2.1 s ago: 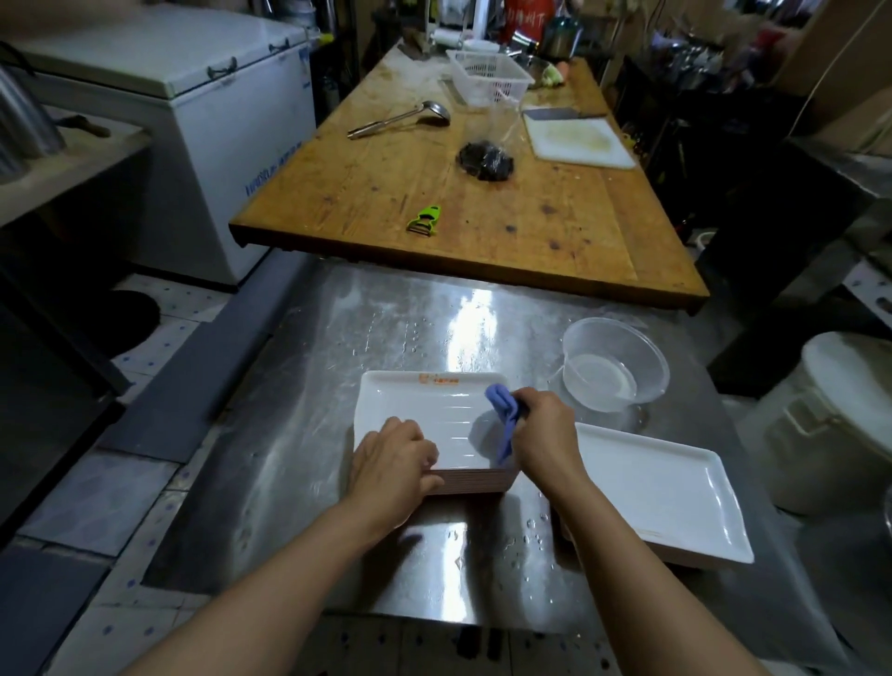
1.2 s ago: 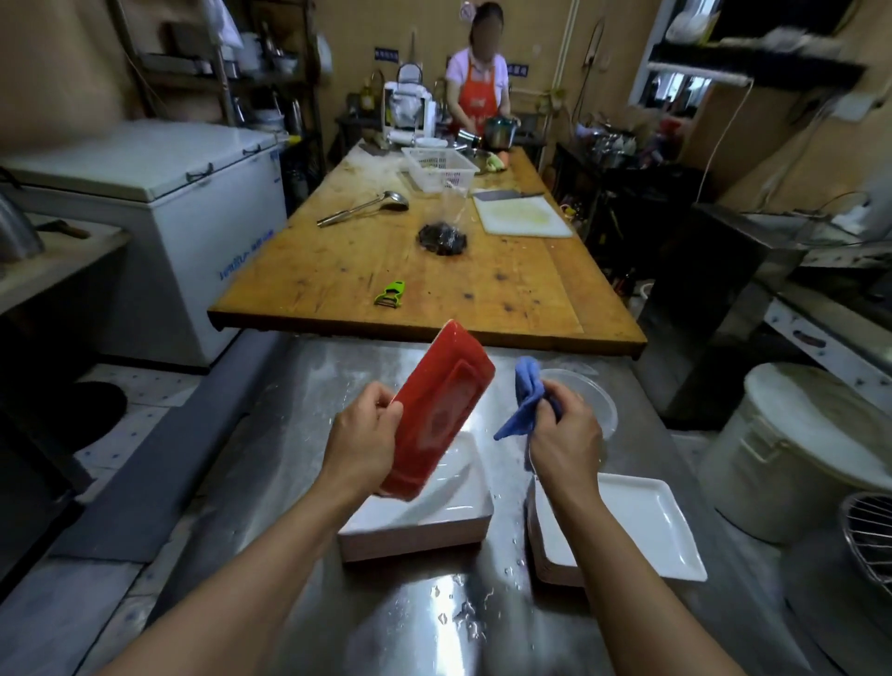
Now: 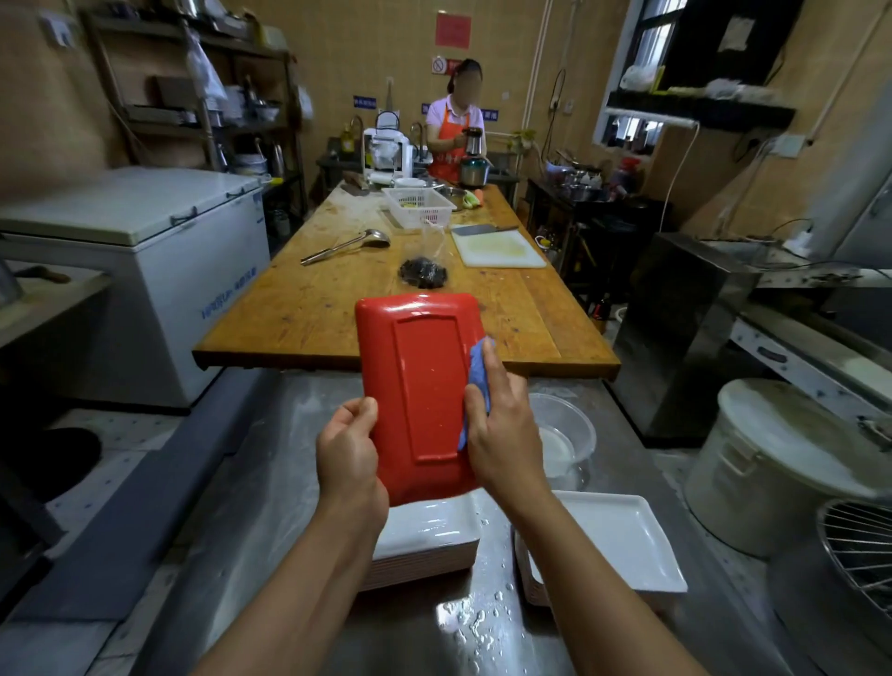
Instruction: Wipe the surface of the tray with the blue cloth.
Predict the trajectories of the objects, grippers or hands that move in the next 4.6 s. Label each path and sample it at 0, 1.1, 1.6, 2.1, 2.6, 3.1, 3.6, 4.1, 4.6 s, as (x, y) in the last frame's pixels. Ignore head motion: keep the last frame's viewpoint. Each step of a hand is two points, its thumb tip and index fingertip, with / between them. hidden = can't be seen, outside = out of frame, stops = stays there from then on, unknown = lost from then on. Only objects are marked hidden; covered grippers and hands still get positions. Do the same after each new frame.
blue cloth: (477, 379) (520, 402) (512, 427) (466, 409) (561, 437) (662, 500) (716, 566) (705, 588) (698, 571)
red and white rectangular tray: (424, 396) (442, 437) (449, 424) (457, 443) (457, 444) (530, 453) (608, 541) (587, 543) (576, 546)
left hand: (373, 398)/(380, 406) (377, 393)/(397, 405) (387, 397)/(412, 400) (390, 414)/(415, 412) (392, 421)/(416, 424) (519, 457)/(523, 445) (623, 560)/(630, 559) (528, 563)/(552, 555) (501, 558)/(530, 558)
right hand: (469, 379)/(485, 330) (512, 410)/(501, 380) (486, 465)/(483, 418) (430, 433)/(428, 387) (560, 425)/(550, 408) (679, 469)/(666, 454) (688, 537)/(683, 536) (684, 572)/(710, 573) (684, 563)/(691, 561)

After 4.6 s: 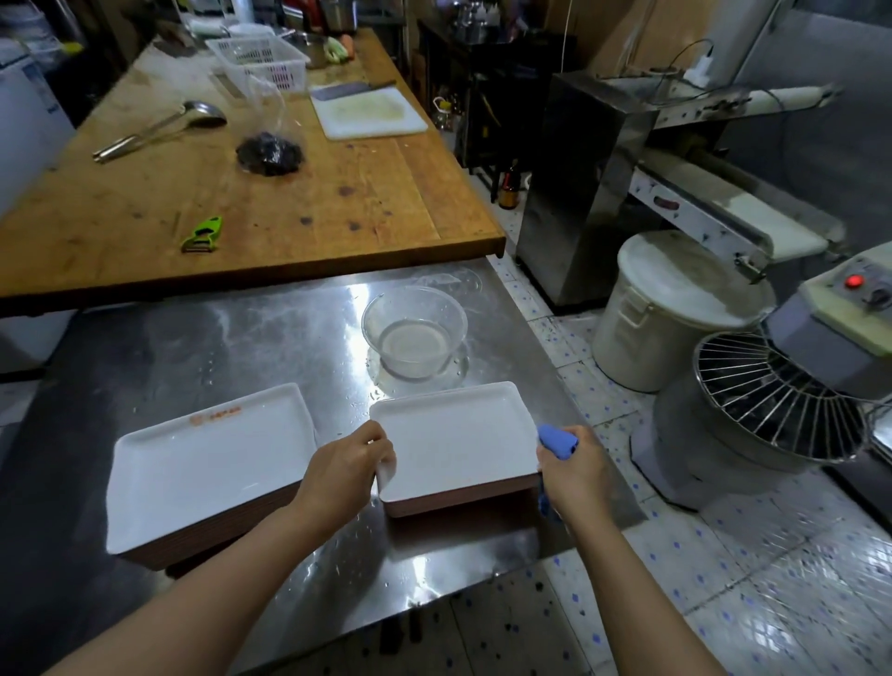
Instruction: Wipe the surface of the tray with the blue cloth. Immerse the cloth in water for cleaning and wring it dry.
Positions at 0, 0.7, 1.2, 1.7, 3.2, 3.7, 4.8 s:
blue cloth: (556, 449) (473, 414) (374, 363) (410, 304) (413, 296) (426, 298) (408, 307)
left hand: (350, 484)/(379, 478) (411, 398)/(401, 368) (336, 298)/(330, 305) (360, 282)/(360, 270) (404, 286)/(398, 298) (431, 297)/(413, 293) (406, 295)/(414, 306)
right hand: (543, 444)/(551, 440) (486, 366)/(464, 389) (399, 324)/(395, 332) (441, 295)/(419, 281) (429, 300)/(422, 296) (416, 273)/(420, 300) (417, 282)/(403, 289)

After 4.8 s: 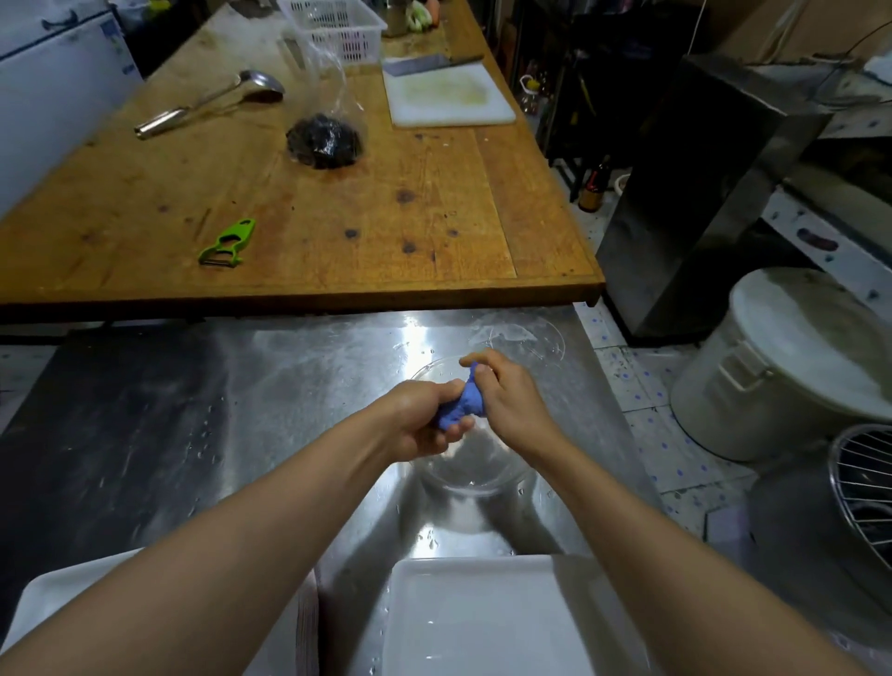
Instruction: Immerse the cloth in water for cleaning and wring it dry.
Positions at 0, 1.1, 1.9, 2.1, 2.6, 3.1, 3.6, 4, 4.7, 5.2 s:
blue cloth: (463, 401) (481, 380) (462, 404) (461, 408) (502, 407) (475, 389) (460, 400) (459, 404) (447, 374) (483, 396)
left hand: (462, 384)/(472, 405) (482, 365)/(476, 377) (462, 413)/(459, 413) (462, 407)/(457, 413) (474, 405)/(479, 393) (469, 366)/(459, 389) (461, 388)/(454, 395) (458, 394)/(455, 400) (443, 400)/(445, 397) (466, 423)/(474, 389)
right hand: (481, 366)/(459, 370) (492, 348)/(498, 374) (465, 354)/(477, 377) (462, 364)/(475, 381) (479, 371)/(469, 400) (479, 344)/(480, 386) (468, 352)/(472, 384) (461, 359)/(466, 383) (488, 382)/(467, 370) (505, 393)/(496, 373)

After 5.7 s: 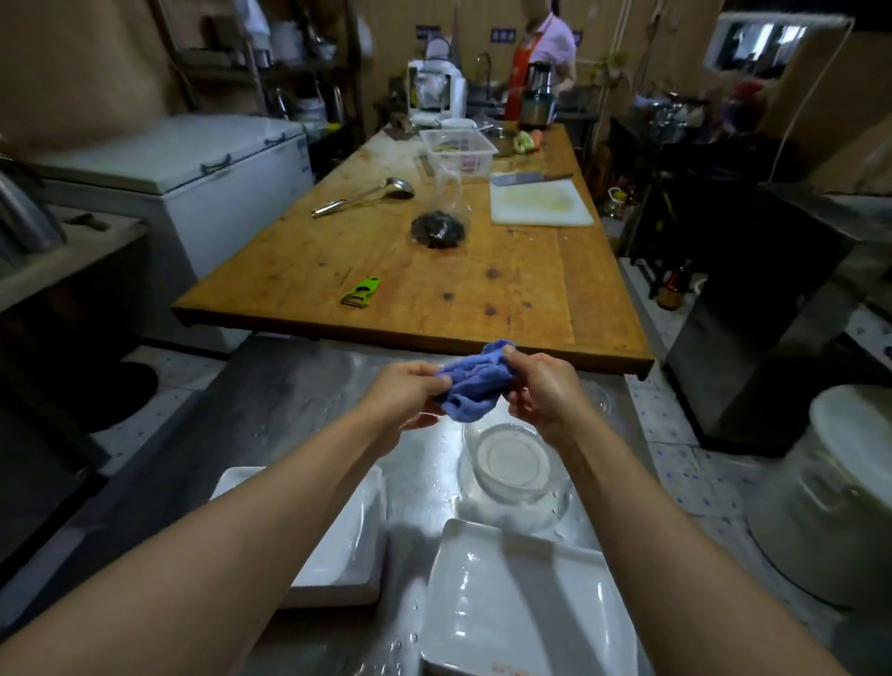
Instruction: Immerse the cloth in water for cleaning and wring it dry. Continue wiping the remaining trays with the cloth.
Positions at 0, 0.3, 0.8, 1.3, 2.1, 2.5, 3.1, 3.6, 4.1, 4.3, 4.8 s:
blue cloth: (474, 382) (387, 391) (179, 410) (209, 471) (260, 517) (270, 530) (316, 505) (249, 511) (241, 558) (330, 556) (347, 485)
left hand: (450, 380)/(455, 381) (353, 359)/(374, 366) (163, 358)/(191, 346) (171, 444)/(183, 392) (224, 475)/(215, 474) (219, 510)/(226, 485) (192, 541)/(225, 498) (198, 537)/(224, 501) (204, 521)/(221, 491) (198, 533)/(218, 500) (202, 534)/(214, 522)
right hand: (500, 350)/(508, 366) (401, 362)/(420, 355) (188, 444)/(192, 409) (222, 435)/(227, 435) (295, 477)/(302, 468) (299, 512)/(311, 480) (272, 526)/(300, 474) (213, 545)/(221, 493) (217, 591)/(218, 570) (305, 592)/(302, 558) (334, 508)/(362, 455)

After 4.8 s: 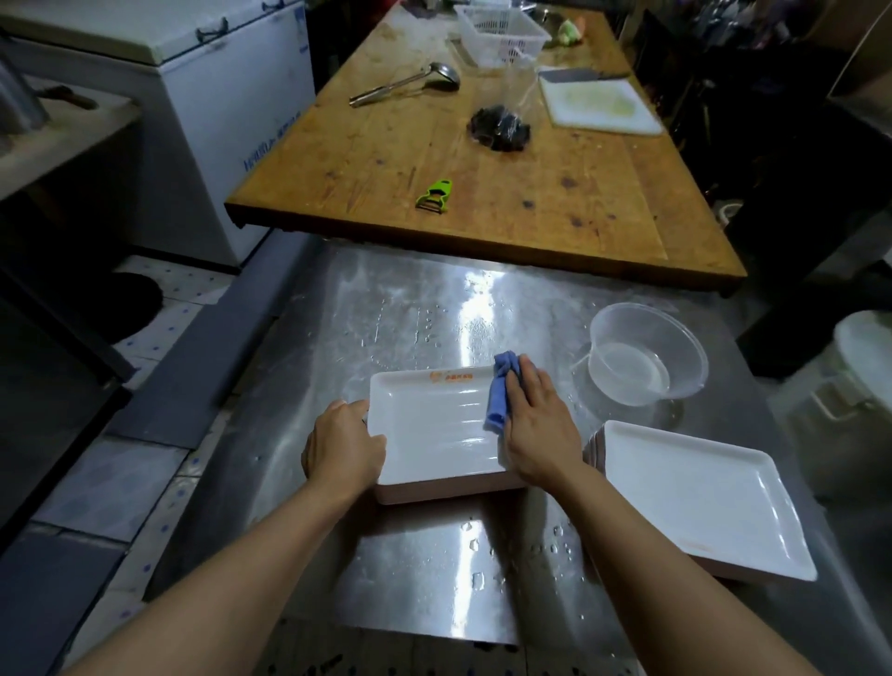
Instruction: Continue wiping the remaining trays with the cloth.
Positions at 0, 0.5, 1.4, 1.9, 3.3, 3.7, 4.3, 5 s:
blue cloth: (502, 390) (436, 388) (450, 454) (531, 451) (637, 399) (700, 319) (628, 299) (624, 395)
red and white rectangular tray: (446, 424) (446, 424) (446, 424) (446, 424) (521, 375) (580, 414) (562, 449) (530, 346)
left hand: (370, 435)/(376, 424) (375, 431)/(376, 413) (371, 433)/(375, 405) (375, 433)/(363, 405) (516, 367)/(505, 361) (546, 359)/(551, 380) (504, 370)/(520, 392) (461, 311)/(466, 318)
right hand: (493, 411)/(512, 361) (411, 418)/(396, 379) (435, 494)/(414, 467) (535, 462)/(519, 452) (662, 418)/(638, 382) (721, 360)/(703, 290) (659, 299)/(651, 222) (627, 390)/(672, 314)

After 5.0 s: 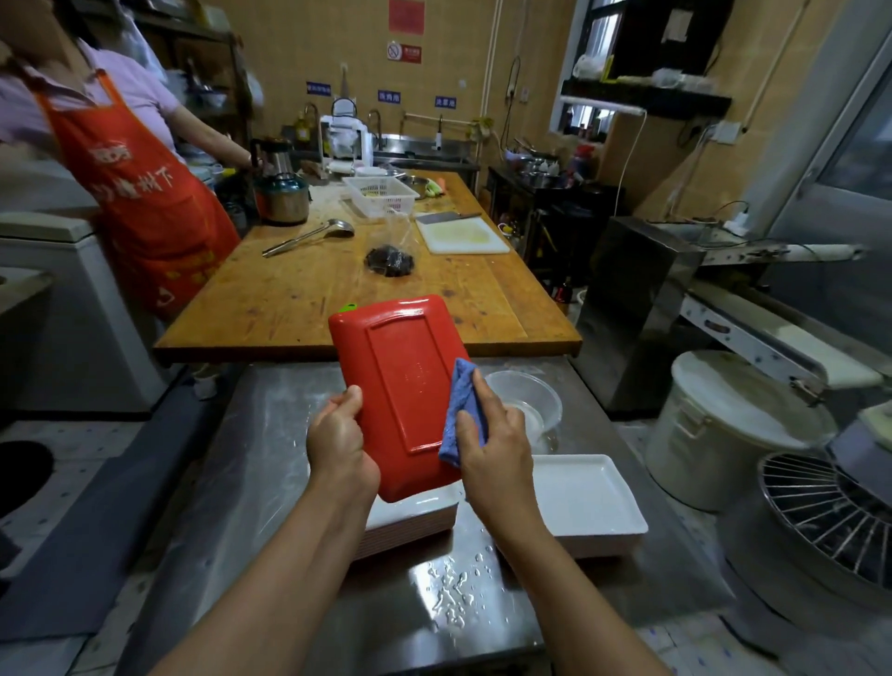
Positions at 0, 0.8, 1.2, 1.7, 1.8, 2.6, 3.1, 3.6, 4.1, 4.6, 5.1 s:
blue cloth: (461, 411) (493, 397) (433, 385) (479, 403) (490, 418) (501, 393) (499, 428) (537, 440) (532, 464) (620, 489) (653, 484)
red and white rectangular tray: (406, 394) (443, 429) (457, 422) (431, 410) (431, 412) (435, 428) (418, 402) (458, 390) (525, 425) (565, 462) (561, 494)
left hand: (362, 383)/(365, 385) (374, 388)/(401, 397) (383, 382)/(414, 386) (362, 385)/(386, 393) (365, 387)/(391, 395) (360, 423)/(390, 421) (355, 400)/(367, 395) (390, 403)/(407, 413) (483, 411)/(488, 408) (492, 452)/(507, 447) (500, 449)/(515, 450)
right hand: (461, 407)/(476, 361) (498, 393)/(480, 369) (396, 399)/(383, 355) (472, 416)/(466, 383) (447, 429)/(443, 393) (504, 387)/(497, 361) (499, 397)/(506, 363) (525, 414)/(528, 393) (535, 471)/(532, 461) (624, 496)/(616, 460) (657, 477)/(652, 446)

